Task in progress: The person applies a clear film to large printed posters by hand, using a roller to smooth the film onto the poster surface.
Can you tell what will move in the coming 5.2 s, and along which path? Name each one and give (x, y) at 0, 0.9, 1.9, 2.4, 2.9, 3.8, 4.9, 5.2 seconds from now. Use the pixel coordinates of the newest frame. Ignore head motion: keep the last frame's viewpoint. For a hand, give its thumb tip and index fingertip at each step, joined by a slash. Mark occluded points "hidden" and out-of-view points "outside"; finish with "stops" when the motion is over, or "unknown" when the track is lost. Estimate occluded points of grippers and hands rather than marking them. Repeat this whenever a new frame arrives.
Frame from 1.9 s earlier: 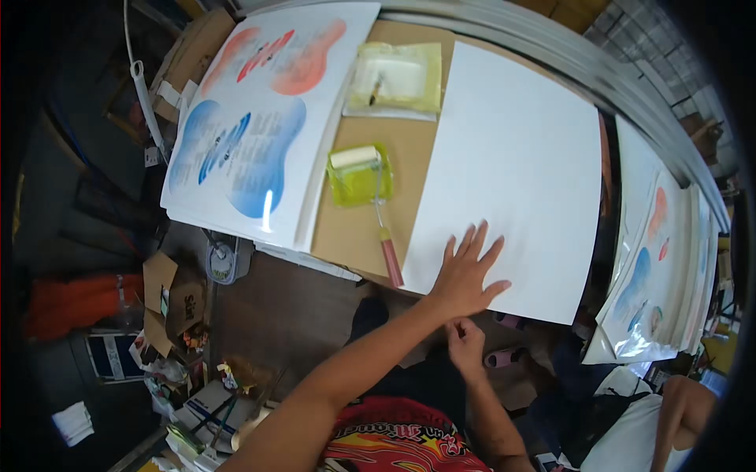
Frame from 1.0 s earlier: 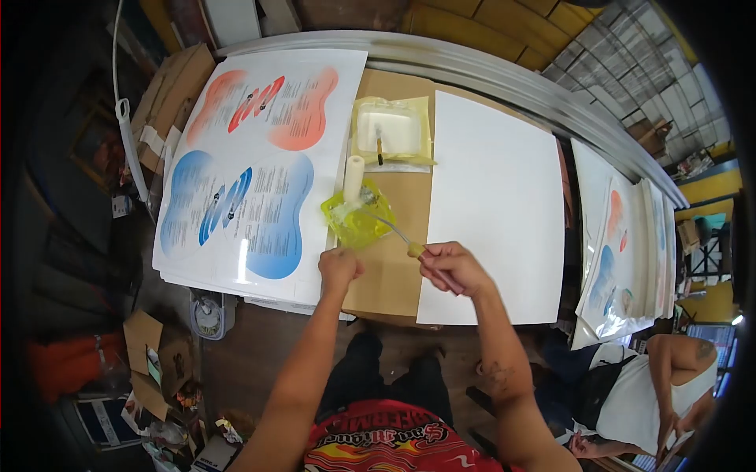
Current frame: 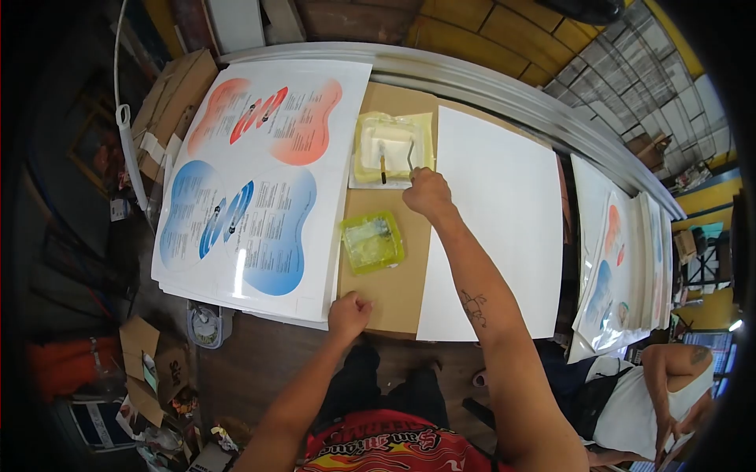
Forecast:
small paint roller with red handle: (410, 153) (413, 157) (464, 168) (562, 209) (572, 161) (538, 137) (575, 211) (575, 242)
left hand: (373, 303)/(360, 308) (373, 306)/(362, 308) (390, 301)/(378, 299) (507, 224)/(503, 199) (506, 220)/(501, 196) (503, 222)/(494, 198) (505, 220)/(501, 194) (504, 220)/(502, 195)
right hand: (413, 193)/(416, 183) (449, 222)/(438, 192) (463, 227)/(463, 207) (566, 244)/(568, 232) (596, 179)/(594, 174) (568, 143)/(563, 137) (584, 243)/(585, 238) (582, 276)/(584, 270)

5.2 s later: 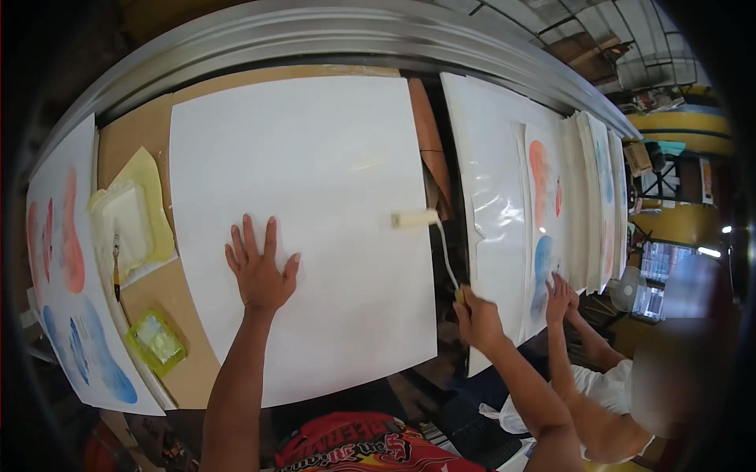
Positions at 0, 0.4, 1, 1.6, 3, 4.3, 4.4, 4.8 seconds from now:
small paint roller with red handle: (443, 244) (414, 170) (358, 148) (374, 289) (384, 378) (379, 420) (370, 418) (424, 391)
left hand: (291, 255)/(271, 220) (289, 254)/(270, 219) (279, 252)/(256, 220) (278, 255)/(256, 224) (284, 345)/(261, 316) stops
right hand: (457, 305)/(463, 290) (424, 230)/(429, 221) (370, 215)/(378, 196) (385, 352)/(391, 328) (396, 424)/(398, 409) (348, 458)/(349, 447) (338, 448)/(337, 439) (389, 406)/(383, 402)

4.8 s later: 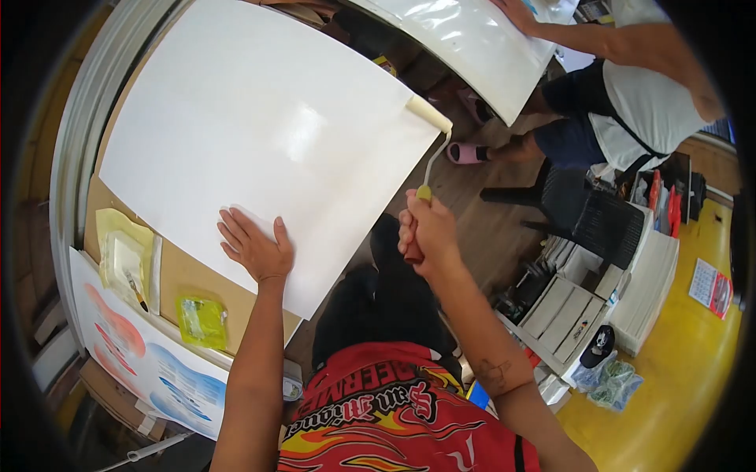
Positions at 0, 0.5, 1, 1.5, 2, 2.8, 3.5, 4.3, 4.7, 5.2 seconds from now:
small paint roller with red handle: (437, 153) (417, 150) (256, 25) (252, 38) (323, 38) (316, 34) (388, 109) (451, 181) (430, 222) (411, 261)
left hand: (276, 219)/(231, 209) (275, 220)/(229, 209) (274, 221)/(227, 209) (272, 220)/(227, 211) (273, 222)/(227, 213) (270, 220)/(224, 208) (315, 233)/(268, 225) stops
right hand: (409, 199)/(403, 202) (451, 219)/(447, 209) (303, 42)/(322, 56) (289, 52)/(301, 67) (376, 54)/(373, 59) (366, 55)/(373, 62) (431, 136)/(435, 151) (492, 214)/(477, 202) (465, 264)/(454, 251) (412, 305)/(401, 307)

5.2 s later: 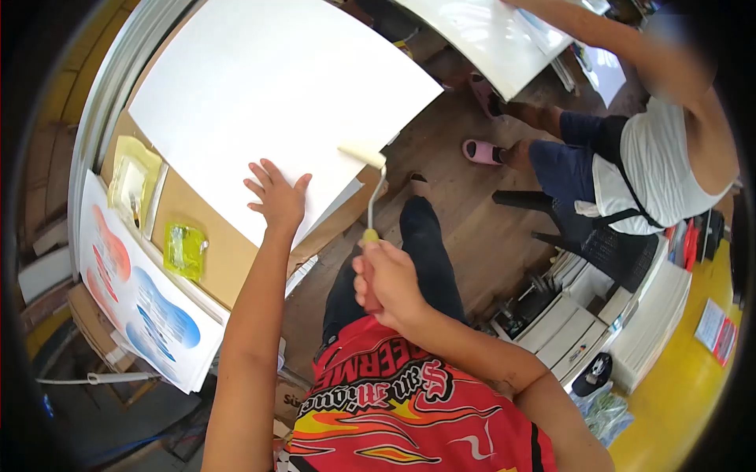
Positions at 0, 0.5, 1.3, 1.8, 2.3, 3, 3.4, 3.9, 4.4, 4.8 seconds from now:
small paint roller with red handle: (374, 195) (468, 120) outside outside (361, 18) (432, 127) (349, 110) (199, 236) (205, 247) (205, 247)
large red and blue poster with white back: (278, 100) (278, 100) (278, 100) (278, 100) (278, 100) (278, 100) (278, 100) (278, 100) (278, 100) (262, 91)
right hand: (369, 241)/(359, 245) (457, 154)/(450, 164) (394, 2)/(403, 17) outside (407, 30)/(400, 39) (481, 161)/(477, 173) (384, 148)/(389, 162) (227, 257)/(224, 252) (351, 90)/(380, 63) (401, 29)/(389, 52)

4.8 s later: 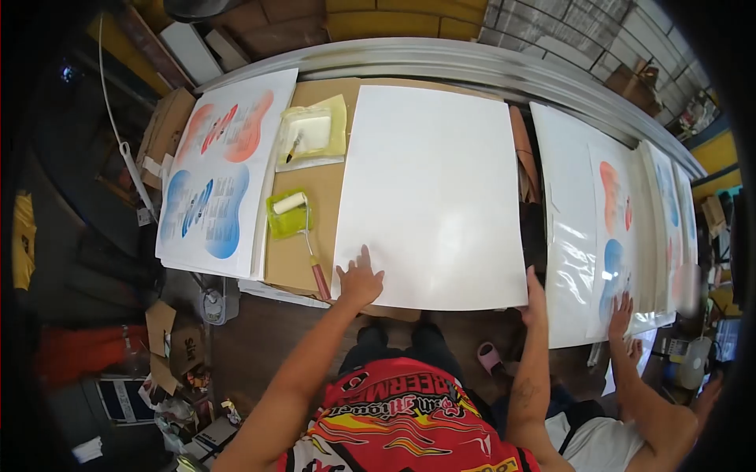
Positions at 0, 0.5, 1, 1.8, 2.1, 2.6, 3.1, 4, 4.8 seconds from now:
large red and blue poster with white back: (431, 195) (428, 195) (394, 195) (480, 208) (522, 215) (542, 224) (550, 217) (561, 214) (561, 214)
left hand: (381, 275)/(360, 248) (371, 268)/(355, 247) (349, 256)/(327, 249) (433, 265)/(428, 238) (499, 276)/(497, 254) (522, 268)/(519, 246) (521, 259)/(514, 238) (246, 271)/(233, 233) (235, 230)/(235, 230)
right hand: (531, 267)/(513, 269) (451, 268)/(453, 232) (427, 248)/(442, 246) (529, 257)/(531, 247) (571, 266)/(570, 258) (581, 277)/(584, 270) (582, 277)/(587, 272) (440, 344)/(441, 339) (444, 378)/(446, 375)

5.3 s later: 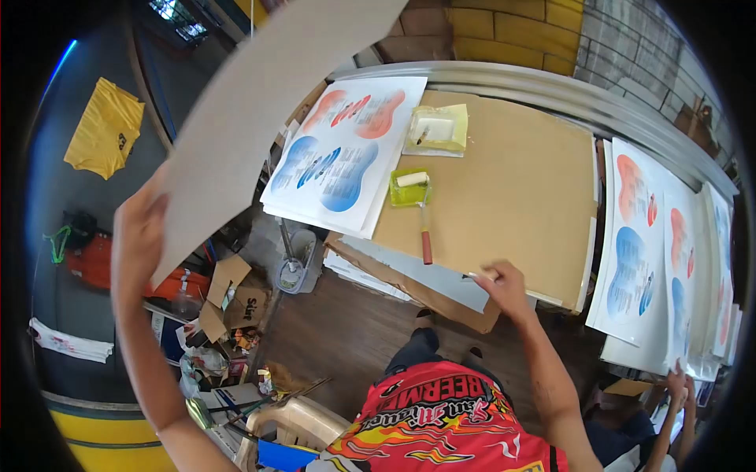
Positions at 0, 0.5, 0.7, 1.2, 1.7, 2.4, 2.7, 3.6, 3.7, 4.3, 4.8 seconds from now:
large red and blue poster with white back: (242, 112) (327, 161) (462, 168) (540, 208) (524, 202) (520, 207) (523, 204) (535, 189) (538, 192) (536, 211) (529, 207)
left hand: (160, 198)/(166, 171) (169, 307)/(167, 274) (317, 238)/(308, 200) (478, 251)/(482, 231) (513, 278)/(499, 245) (515, 272)/(498, 243) (517, 273)/(500, 244) (511, 233)/(514, 226) (517, 240)/(521, 232) (488, 285)/(485, 244) (485, 280)/(483, 239)
right hand: (477, 278)/(485, 269) (495, 202)/(481, 181) (574, 227)/(572, 208) (535, 213)/(547, 190) (509, 220)/(516, 196) (549, 137)/(564, 126) (537, 215)/(542, 190) (497, 283)/(535, 249) (498, 290)/(533, 257) (562, 307)/(564, 308) (560, 302)/(552, 302)

